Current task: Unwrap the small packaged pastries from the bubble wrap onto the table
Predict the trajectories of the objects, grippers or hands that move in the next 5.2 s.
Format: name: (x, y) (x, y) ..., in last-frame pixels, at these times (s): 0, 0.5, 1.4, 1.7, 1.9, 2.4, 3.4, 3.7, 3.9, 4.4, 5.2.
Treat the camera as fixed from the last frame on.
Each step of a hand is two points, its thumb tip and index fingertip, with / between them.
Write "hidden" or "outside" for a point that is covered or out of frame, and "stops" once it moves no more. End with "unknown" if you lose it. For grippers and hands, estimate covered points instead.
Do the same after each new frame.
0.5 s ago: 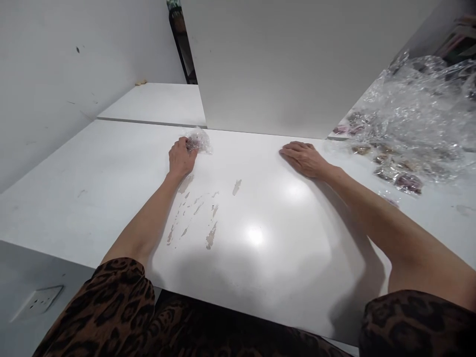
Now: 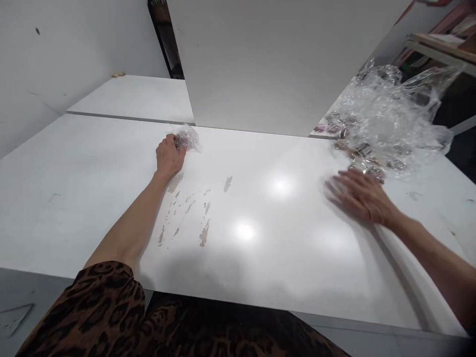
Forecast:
clear plastic wrap: (187, 138) (187, 138) (202, 157) (255, 216) (236, 224) (230, 235) (255, 223) (253, 231) (242, 250) (231, 247) (235, 232)
brown packaged pastries: hidden hidden hidden hidden hidden hidden (255, 212) (249, 227) (244, 232) (235, 231) (223, 228)
left hand: (184, 148)/(178, 138) (184, 148)/(178, 138) (198, 165)/(199, 168) (248, 230)/(249, 222) (227, 237)/(239, 231) (215, 236)/(219, 222) (207, 250)/(199, 236) (215, 270)/(211, 218) (231, 246)/(227, 233) (225, 222)/(233, 231) unknown
right hand: (339, 191)/(331, 175) (337, 148)/(339, 139) (320, 233)/(311, 221) (273, 251)/(274, 216) (248, 259)/(255, 228) (229, 259)/(253, 218) (303, 213)/(299, 218) (282, 209)/(277, 211) (275, 206)/(272, 205) (225, 248)/(221, 247) (249, 233)/(246, 218)

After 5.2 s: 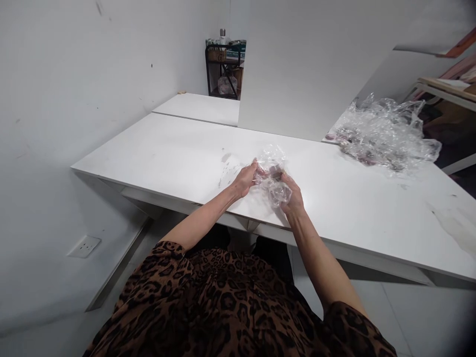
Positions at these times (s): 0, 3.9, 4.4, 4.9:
clear plastic wrap: (271, 178) (289, 171) (308, 177) hidden
brown packaged pastries: (264, 175) (251, 155) (249, 146) (262, 156)
right hand: (282, 172)/(278, 171) (401, 134)/(408, 132) (314, 172)/(313, 173) (333, 126)/(343, 123)

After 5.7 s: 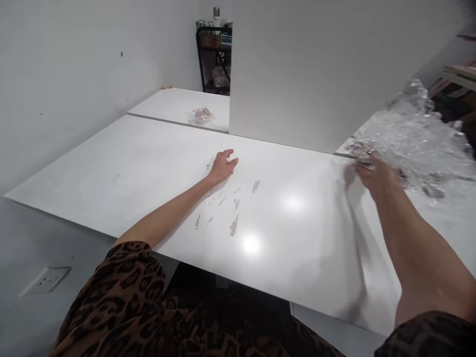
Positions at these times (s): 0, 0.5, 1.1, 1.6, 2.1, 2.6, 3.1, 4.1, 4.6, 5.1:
clear plastic wrap: (201, 116) (202, 117) (205, 142) (246, 236) (238, 231) (268, 222) (288, 229) (265, 231) (270, 229) (270, 239)
yellow packaged pastry: hidden hidden hidden hidden hidden hidden hidden hidden (261, 310) (243, 331)
purple packaged pastry: hidden hidden hidden hidden hidden hidden hidden (269, 204) (263, 194) hidden
left hand: (236, 159)/(235, 151) (211, 131)/(208, 127) (221, 158)/(217, 146) (254, 247)/(261, 230) (242, 211)/(243, 202) (258, 222)/(254, 199) (273, 223)/(269, 220) (300, 106)/(293, 127) (280, 129)/(275, 130) (268, 188)/(262, 196)

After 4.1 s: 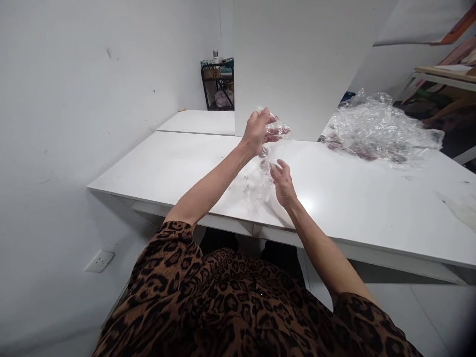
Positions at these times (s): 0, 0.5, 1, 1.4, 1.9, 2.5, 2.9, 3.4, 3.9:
clear plastic wrap: (264, 167) (269, 177) (272, 184) (268, 195) (262, 202) (266, 205) (267, 205) (273, 202) (286, 191)
yellow packaged pastry: hidden (261, 169) (255, 178) (250, 186) stops
purple packaged pastry: (264, 152) (262, 157) hidden hidden hidden hidden hidden (262, 173) (262, 173)
left hand: (270, 99)/(271, 111) (267, 116)/(265, 119) (266, 158)/(263, 166) (264, 154)/(259, 168) (270, 151)/(263, 166) (271, 169)/(269, 172) (267, 177)/(266, 177) (259, 169)/(255, 174) (253, 172)/(255, 174)
right hand: (267, 170)/(275, 159) (279, 158)/(282, 159) (279, 155)/(282, 155) (266, 167)/(277, 169) (267, 163)/(273, 170) (266, 167)/(271, 173) (270, 165)/(273, 173) (289, 167)/(293, 172) (306, 170)/(309, 177)

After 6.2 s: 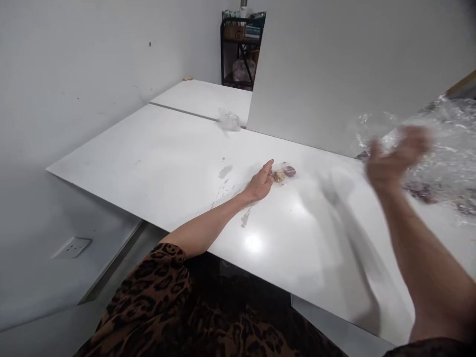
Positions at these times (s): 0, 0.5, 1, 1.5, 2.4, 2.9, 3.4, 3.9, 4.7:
clear plastic wrap: (229, 121) (229, 121) (235, 121) (256, 165) (281, 244) (286, 245) (271, 251) (293, 236) (296, 218)
pale green packaged pastry: hidden hidden hidden hidden hidden hidden (273, 215) (274, 202) (254, 188)
left hand: (274, 180)/(275, 161) (232, 138)/(227, 121) (231, 120)/(231, 124) (258, 127)/(255, 139) (272, 205)/(270, 206) (268, 213)/(272, 209) (278, 233)/(268, 211) (285, 205)/(281, 206) (258, 189)/(258, 176)

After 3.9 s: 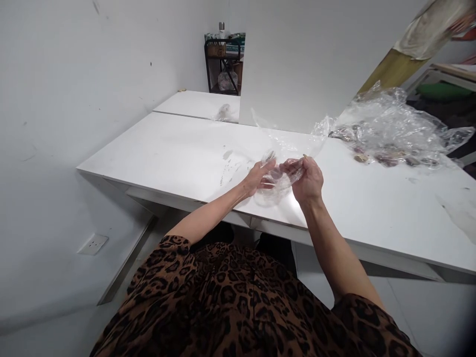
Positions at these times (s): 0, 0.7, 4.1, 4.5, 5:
clear plastic wrap: (281, 169) (285, 170) hidden (334, 170) (334, 170)
pale green packaged pastry: (268, 161) (252, 159) hidden hidden hidden
clear plastic wrap bundle with pastries: (224, 113) (224, 113) (224, 113) (254, 166) (257, 168)
left hand: (275, 158)/(273, 165) (255, 158)/(254, 150) (247, 157)/(243, 152) (273, 186)/(267, 184) (231, 160)/(234, 164)
right hand: (306, 156)/(300, 164) (325, 146)/(324, 151) unknown

